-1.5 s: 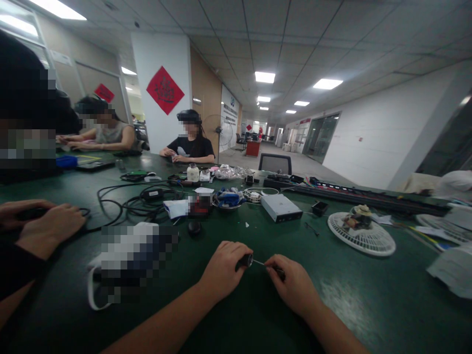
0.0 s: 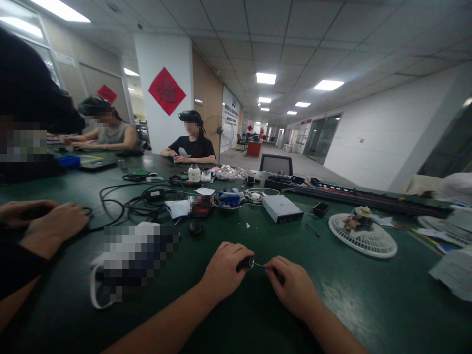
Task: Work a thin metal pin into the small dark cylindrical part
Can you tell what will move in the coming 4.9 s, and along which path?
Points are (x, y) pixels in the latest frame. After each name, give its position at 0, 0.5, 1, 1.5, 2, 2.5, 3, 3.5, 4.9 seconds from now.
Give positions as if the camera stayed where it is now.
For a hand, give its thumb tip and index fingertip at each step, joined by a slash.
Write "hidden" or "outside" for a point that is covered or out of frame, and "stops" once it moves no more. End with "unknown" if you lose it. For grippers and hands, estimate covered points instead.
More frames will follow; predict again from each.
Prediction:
right hand: (270, 271)/(264, 273) (270, 270)/(263, 269) (270, 271)/(261, 270) (268, 275)/(259, 273) (269, 273)/(259, 269) (269, 269)/(263, 270) (268, 270)/(263, 275) (268, 269)/(269, 279) (268, 275)/(276, 279)

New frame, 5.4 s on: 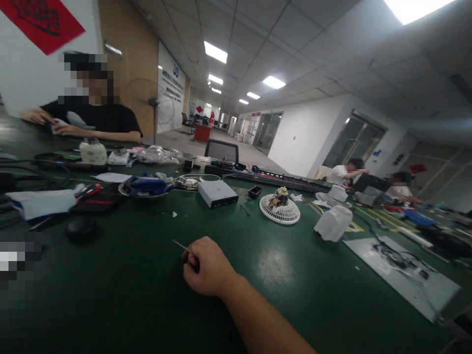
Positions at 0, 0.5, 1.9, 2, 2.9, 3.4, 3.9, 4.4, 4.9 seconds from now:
thin metal pin tool with dark handle: (187, 251) (202, 238) (203, 246) (201, 247) (191, 263) (189, 264) (194, 258) (195, 251) (192, 259)
small dark cylindrical part: hidden hidden (175, 275) (173, 276) (171, 282) (169, 283) (171, 280) (166, 258) (163, 260)
right hand: (188, 269)/(196, 267) (193, 261)/(204, 258) (187, 271)/(205, 261) (185, 273)/(204, 263) (183, 278)/(199, 276) (182, 279)/(198, 278) (186, 274)/(197, 274) (193, 262)/(191, 259) (198, 262)/(183, 258)

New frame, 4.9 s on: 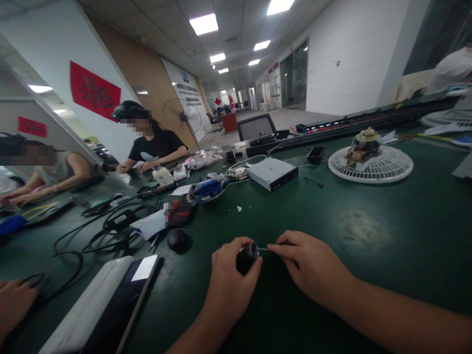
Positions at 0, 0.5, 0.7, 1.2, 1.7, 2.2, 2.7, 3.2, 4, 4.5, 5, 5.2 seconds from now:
thin metal pin tool with dark handle: (276, 252) (276, 256) (278, 256) (281, 252) (277, 261) (278, 257) (283, 245) (282, 244) (281, 241) (281, 246) (285, 245) (286, 243)
small dark cylindrical part: (247, 257) (246, 257) (251, 258) (250, 259) (252, 259) (255, 258) (259, 258) (261, 263) (266, 267) (263, 268) (263, 260) (260, 259)
left hand: (256, 259)/(254, 247) (256, 260)/(255, 244) (258, 262)/(259, 244) (257, 261)/(258, 244) (258, 262)/(260, 245) (256, 262)/(258, 240) (259, 266)/(264, 250) (264, 270)/(271, 254) (265, 270)/(276, 258) (266, 275)/(275, 259) (264, 267)/(272, 248) (264, 269)/(270, 248)
right hand: (284, 255)/(266, 252) (284, 259)/(265, 254) (283, 258)/(263, 254) (285, 256)/(273, 255) (281, 260)/(271, 261) (283, 254)/(269, 252) (276, 253)/(267, 249) (276, 260)/(277, 258) (278, 266)/(272, 257) (274, 265)/(267, 257) (272, 257)/(270, 252) (273, 260)/(268, 252)

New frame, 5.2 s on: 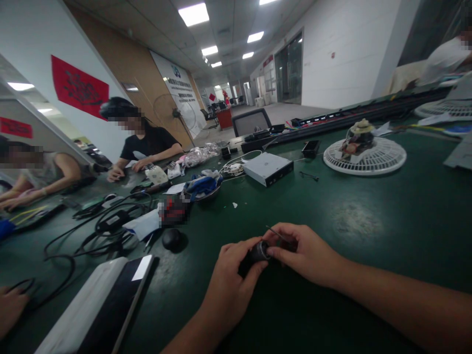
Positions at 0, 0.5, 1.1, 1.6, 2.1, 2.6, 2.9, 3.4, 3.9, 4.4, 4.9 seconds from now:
thin metal pin tool with dark handle: (281, 238) (277, 246) (279, 248) (273, 247) (272, 254) (271, 248) (273, 258) (272, 252) (274, 283) (277, 249) (278, 253)
small dark cylindrical part: (256, 255) (255, 260) (254, 254) (242, 248) (242, 251) (245, 253) (247, 255) (243, 250) (238, 244) (251, 256) (257, 266)
small round metal insert: hidden hidden hidden hidden hidden hidden (258, 255) (264, 267) hidden hidden hidden
left hand: (259, 264)/(265, 244) (261, 269)/(267, 251) (257, 261)/(259, 246) (245, 252)/(245, 241) (246, 257)/(250, 245) (249, 258)/(251, 246) (249, 259)/(255, 248) (246, 256)/(250, 242) (241, 248)/(240, 235) (256, 261)/(258, 248) (263, 271)/(269, 259)
right hand: (269, 255)/(263, 247) (269, 258)/(269, 255) (274, 251)/(268, 243) (277, 251)/(262, 250) (277, 257)/(263, 257) (277, 252)/(261, 252) (279, 260)/(262, 260) (278, 258)/(269, 257) (273, 277)/(258, 275) (270, 250)/(262, 258) (274, 259)/(271, 258)

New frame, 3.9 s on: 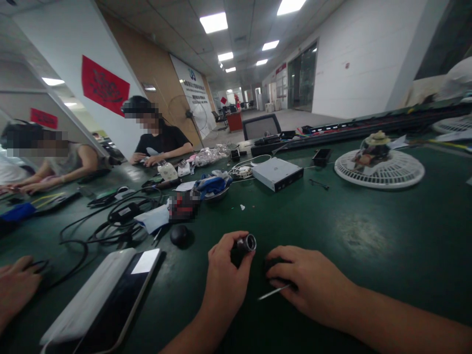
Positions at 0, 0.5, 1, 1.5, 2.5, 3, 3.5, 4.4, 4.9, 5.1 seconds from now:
thin metal pin tool with dark handle: (280, 289) (286, 255) (287, 259) (281, 253) (279, 257) (283, 244) (286, 249) (288, 252) (284, 260) (286, 255)
small dark cylindrical part: (245, 246) (258, 259) (264, 270) (250, 250) (251, 254) (250, 255) (255, 256) (262, 267) (264, 274) (264, 272)
left hand: (248, 250)/(248, 238) (263, 265)/(266, 252) (270, 276)/(277, 264) (252, 254)/(251, 243) (253, 257)/(258, 246) (253, 257)/(256, 239) (258, 264)/(267, 246) (269, 278)/(272, 261) (265, 276)/(278, 271) (266, 276)/(278, 270)
right hand: (280, 283)/(264, 279) (278, 255)/(270, 262) (282, 265)/(279, 264) (284, 256)/(270, 256) (285, 260)/(272, 258) (284, 252)/(279, 249) (281, 251)/(274, 251) (280, 263)/(275, 266) (278, 271)/(274, 266) (279, 271)/(275, 269)

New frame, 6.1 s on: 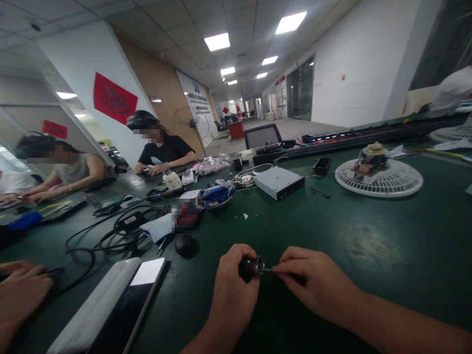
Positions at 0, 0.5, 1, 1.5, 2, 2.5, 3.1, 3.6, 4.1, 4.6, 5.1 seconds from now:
thin metal pin tool with dark handle: (283, 273) (285, 273) (286, 270) (285, 267) (285, 272) (285, 263) (284, 268) (283, 272) (287, 268) (289, 265) (288, 269)
small dark cylindrical part: (252, 266) (255, 269) (257, 270) (256, 268) (255, 268) (254, 265) (254, 262) (254, 263) (262, 271) (267, 279) (268, 283)
left hand: (250, 274)/(255, 261) (252, 274)/(258, 264) (253, 274)/(260, 267) (253, 273)/(260, 268) (253, 273)/(262, 268) (253, 271)/(259, 261) (255, 270)/(256, 256) (255, 270)/(257, 256) (265, 278)/(269, 265) (272, 287)/(280, 277) (272, 286)/(281, 278)
right hand: (284, 274)/(269, 275) (284, 275)/(269, 275) (286, 273)/(271, 272) (287, 270)/(272, 269) (287, 275)/(273, 275) (288, 268)/(278, 267) (285, 279)/(276, 275) (286, 288)/(284, 283) (282, 270)/(275, 268) (281, 278)/(284, 280) (282, 279)/(280, 274)

